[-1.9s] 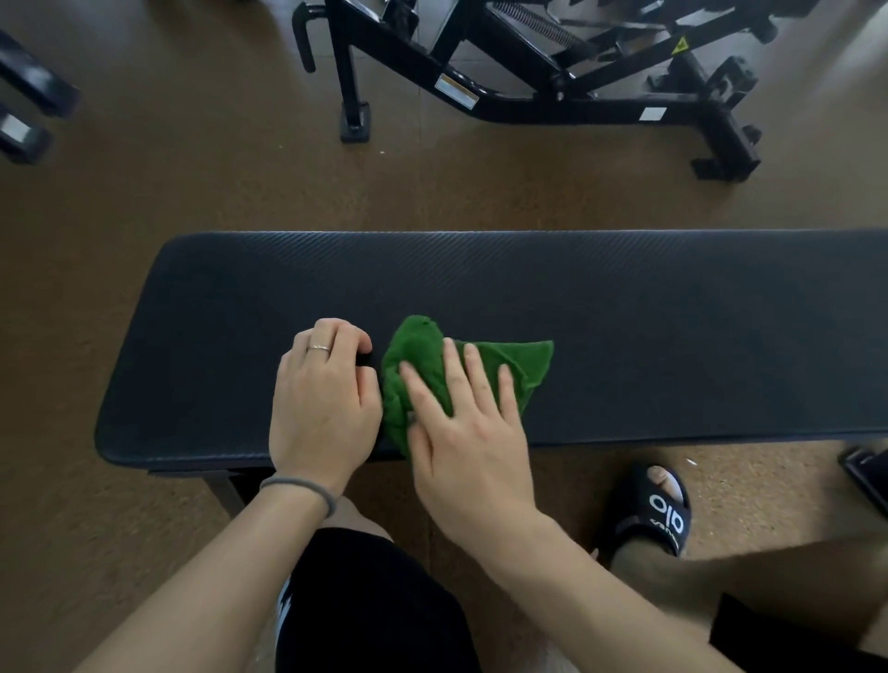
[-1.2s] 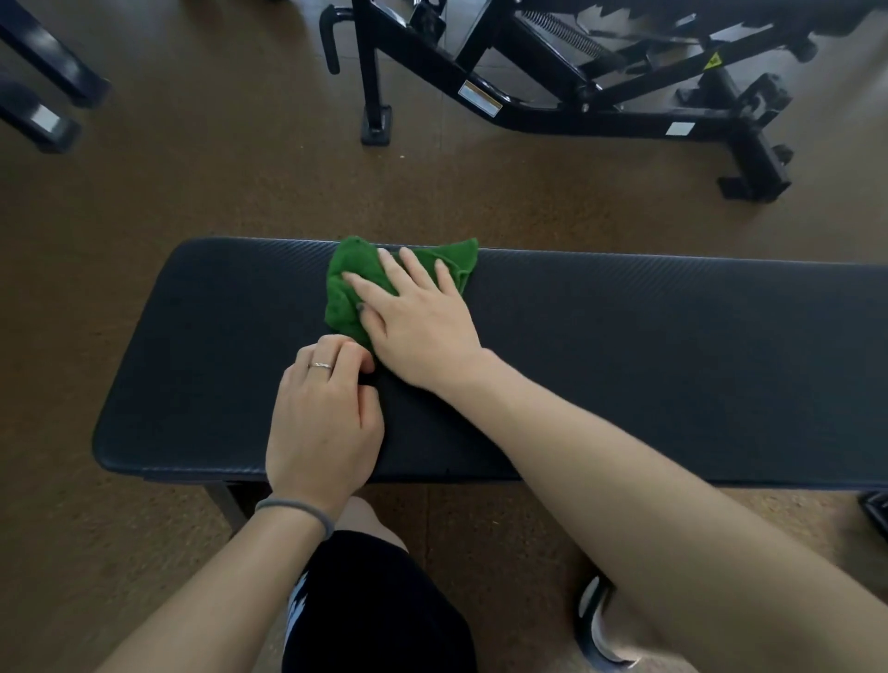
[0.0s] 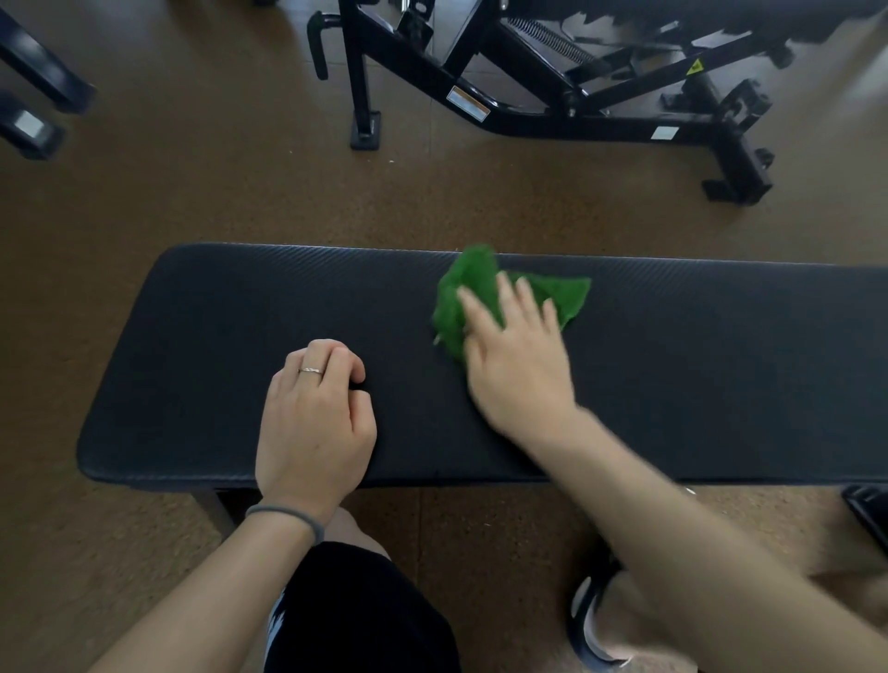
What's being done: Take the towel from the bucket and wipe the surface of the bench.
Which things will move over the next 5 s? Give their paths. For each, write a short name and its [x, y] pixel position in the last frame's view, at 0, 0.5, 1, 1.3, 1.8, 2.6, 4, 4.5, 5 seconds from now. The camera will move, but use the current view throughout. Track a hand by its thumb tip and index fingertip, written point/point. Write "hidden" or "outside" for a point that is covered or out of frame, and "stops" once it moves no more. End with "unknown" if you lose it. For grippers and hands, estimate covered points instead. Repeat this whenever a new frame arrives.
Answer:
green towel: [494, 297] [455, 266] [431, 292] [417, 375] [373, 268] [444, 261] [287, 337] [271, 307] [293, 250]
left hand: [345, 390]/[357, 384] [347, 390]/[355, 387] [346, 389]/[354, 389] [289, 380]/[299, 375] [220, 386]/[226, 379] [215, 386]/[222, 381] [222, 387]/[225, 381] [223, 388]/[226, 390] [214, 388]/[218, 394]
right hand: [470, 342]/[463, 298] [443, 271]/[434, 240] [416, 306]/[402, 273] [402, 405]/[388, 360] [359, 280]/[350, 249] [439, 266]/[432, 239] [277, 367]/[252, 326] [261, 336]/[239, 299] [279, 256]/[270, 229]

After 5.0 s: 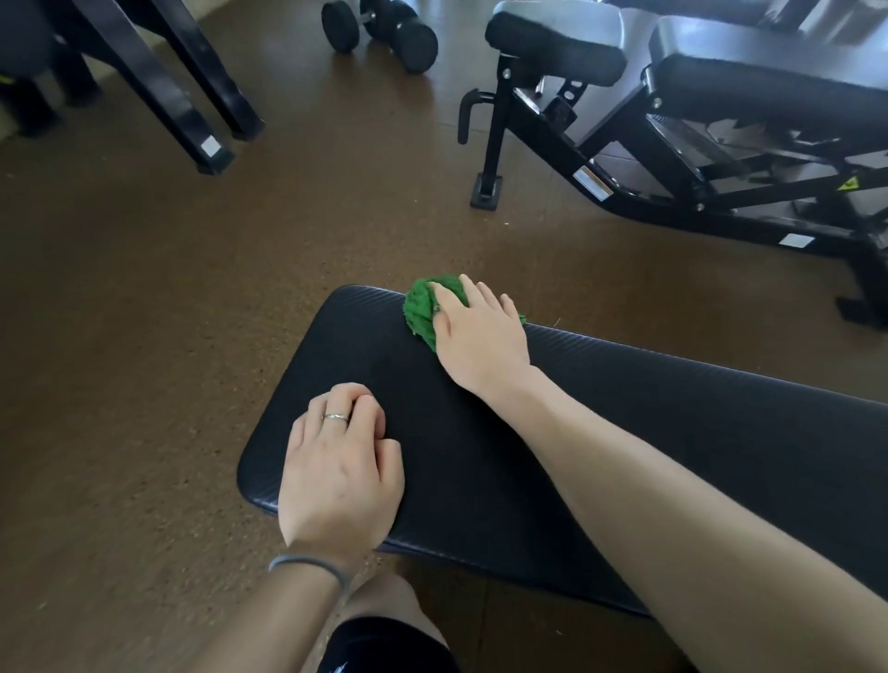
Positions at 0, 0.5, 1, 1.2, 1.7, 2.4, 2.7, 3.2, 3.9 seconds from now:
green towel: [447, 308] [423, 383] [346, 319] [303, 352] [489, 322] [376, 446] [331, 442] [262, 441] [292, 365]
left hand: [371, 437]/[372, 443] [282, 406]/[266, 377] [272, 407]/[275, 394] [265, 411]/[266, 411] [265, 412]/[270, 402] [266, 412]/[271, 403] [232, 447]/[266, 428] [185, 497]/[252, 460] [225, 441]/[270, 429]
right hand: [436, 312]/[428, 283] [419, 406]/[393, 367] [320, 354]/[300, 321] [297, 368]/[278, 346] [497, 322]/[491, 296] [367, 473]/[335, 430] [331, 484]/[295, 439] [248, 481]/[243, 449] [282, 382]/[275, 358]

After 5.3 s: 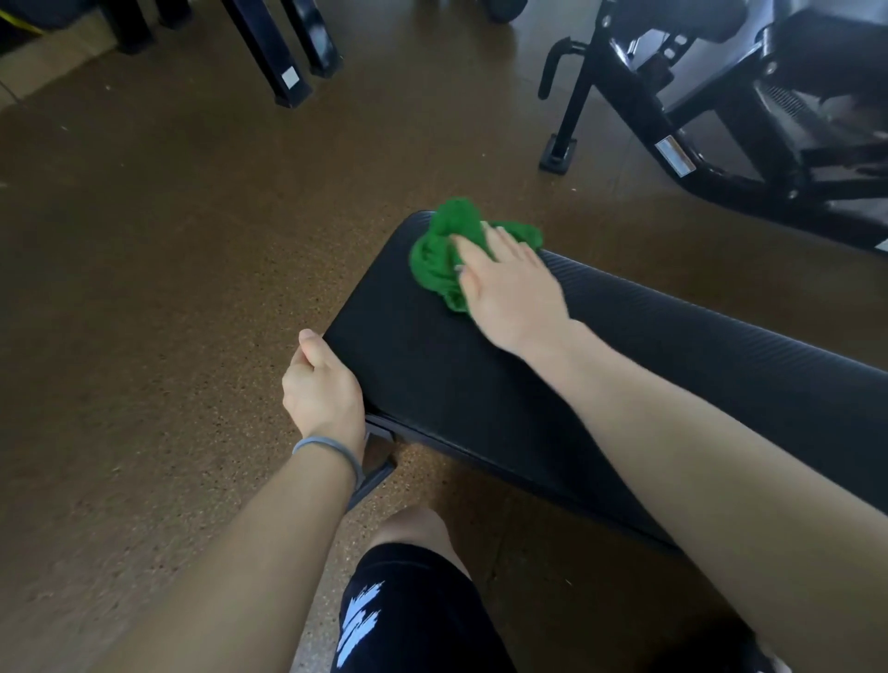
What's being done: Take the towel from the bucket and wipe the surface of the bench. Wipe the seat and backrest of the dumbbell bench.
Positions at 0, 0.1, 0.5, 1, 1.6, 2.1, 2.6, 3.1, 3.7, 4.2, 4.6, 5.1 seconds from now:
green towel: [462, 250] [496, 257] [428, 295] [426, 293] [480, 337] hidden hidden hidden outside outside outside outside
left hand: [301, 331]/[331, 342] [301, 332]/[334, 340] [301, 330]/[337, 341] [300, 333]/[330, 346] [419, 279]/[359, 275] unknown
right hand: [464, 268]/[456, 236] [504, 278]/[502, 246] [415, 330]/[413, 288] [429, 308]/[414, 273] [481, 292]/[451, 299] unknown

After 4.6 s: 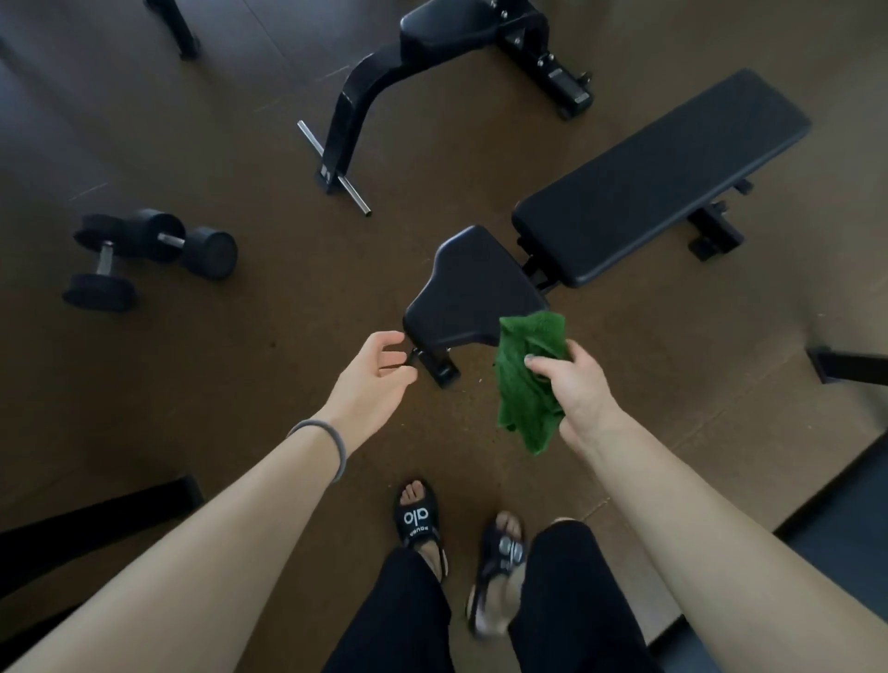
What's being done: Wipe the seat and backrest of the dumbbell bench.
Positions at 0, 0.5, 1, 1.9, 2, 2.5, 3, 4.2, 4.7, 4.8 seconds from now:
green towel: [530, 376] [468, 306] [456, 276] [466, 283] [467, 279] [456, 283] [445, 298] [460, 314] [470, 320] [495, 299]
left hand: [411, 364]/[402, 329] [422, 294]/[413, 280] [410, 300]/[424, 296] [408, 303]/[422, 292] [408, 302]/[422, 292] [404, 299]/[421, 296] [385, 301]/[410, 298] [401, 303]/[414, 299] [409, 303]/[413, 296] [416, 299]/[413, 291]
right hand: [527, 360]/[531, 341] [449, 323]/[454, 302] [427, 286]/[426, 264] [439, 288]/[436, 265] [438, 286]/[436, 264] [425, 296]/[421, 276] [412, 311]/[411, 297] [433, 329]/[433, 309] [455, 327]/[455, 306] [475, 301]/[478, 281]

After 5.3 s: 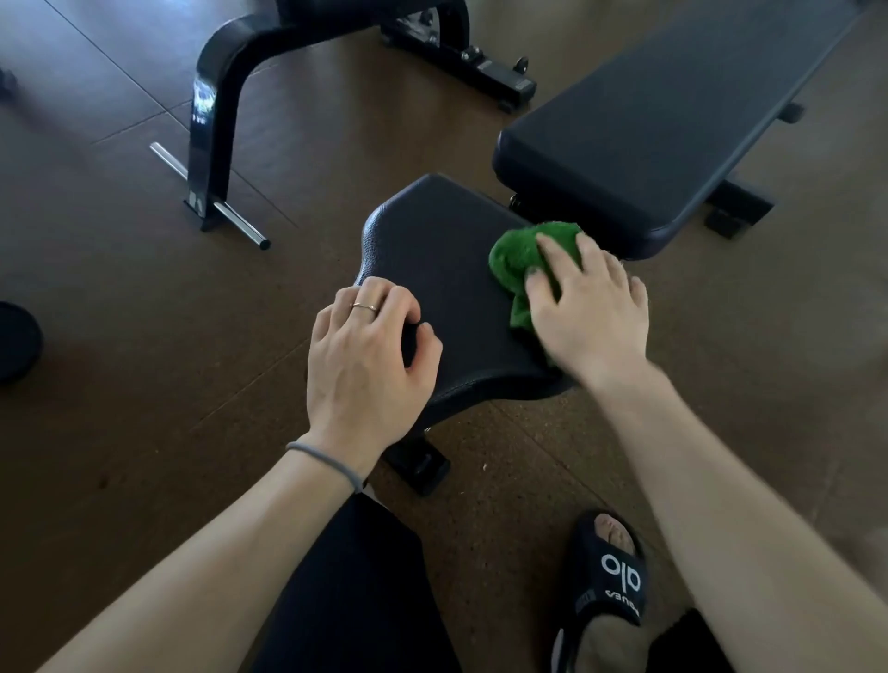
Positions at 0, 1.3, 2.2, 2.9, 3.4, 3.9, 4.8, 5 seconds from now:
green towel: [544, 266] [405, 207] [497, 242] [463, 248] [582, 304] [555, 334] [404, 254] [430, 212]
left hand: [419, 323]/[411, 325] [396, 321]/[391, 324] [391, 316]/[394, 325] [380, 312]/[389, 327] [380, 312]/[388, 326] [379, 314]/[389, 326] [367, 313]/[377, 332] [371, 311]/[379, 330]
right hand: [534, 268]/[543, 236] [376, 198]/[376, 193] [470, 259]/[468, 221] [440, 256]/[425, 217] [572, 302]/[590, 270] [533, 338]/[569, 308] [360, 277]/[343, 261] [404, 214]/[398, 190]

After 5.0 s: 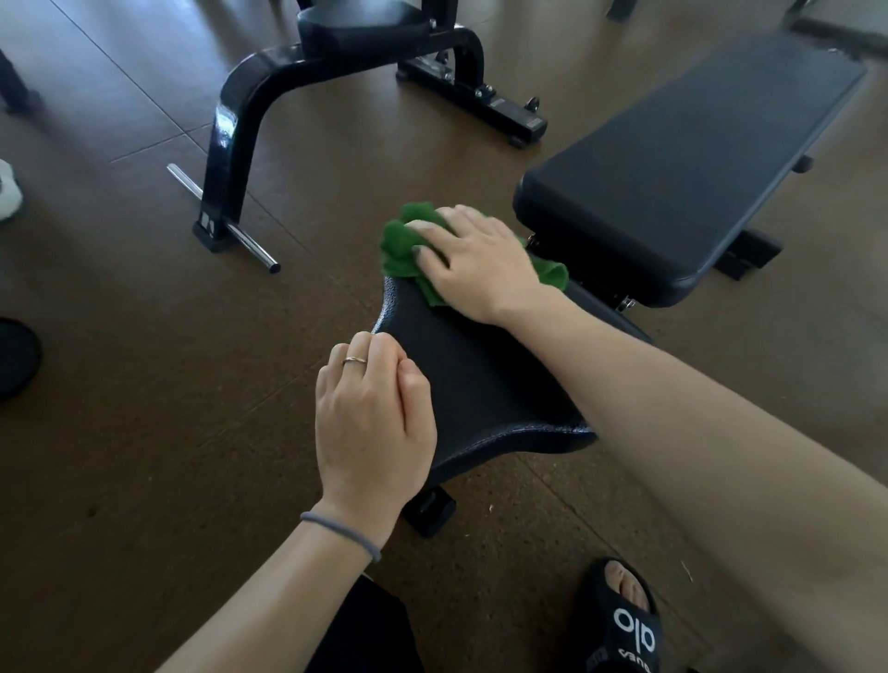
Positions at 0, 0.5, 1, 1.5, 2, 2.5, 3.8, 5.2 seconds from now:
green towel: [452, 253] [527, 275] [599, 308] [736, 334] [656, 224] [652, 220] [647, 226] [733, 186]
left hand: [396, 359]/[401, 378] [406, 360]/[409, 382] [414, 352]/[409, 378] [649, 294]/[612, 311] [608, 284]/[594, 287] [594, 233]/[574, 226] [542, 215]/[548, 187] [561, 209]/[553, 182]
right hand: [427, 254]/[421, 229] [501, 263]/[501, 232] [617, 302]/[615, 281] [760, 292]/[728, 286] [638, 236]/[604, 206] [636, 232]/[605, 204] [631, 236]/[605, 221] [754, 149]/[724, 135]

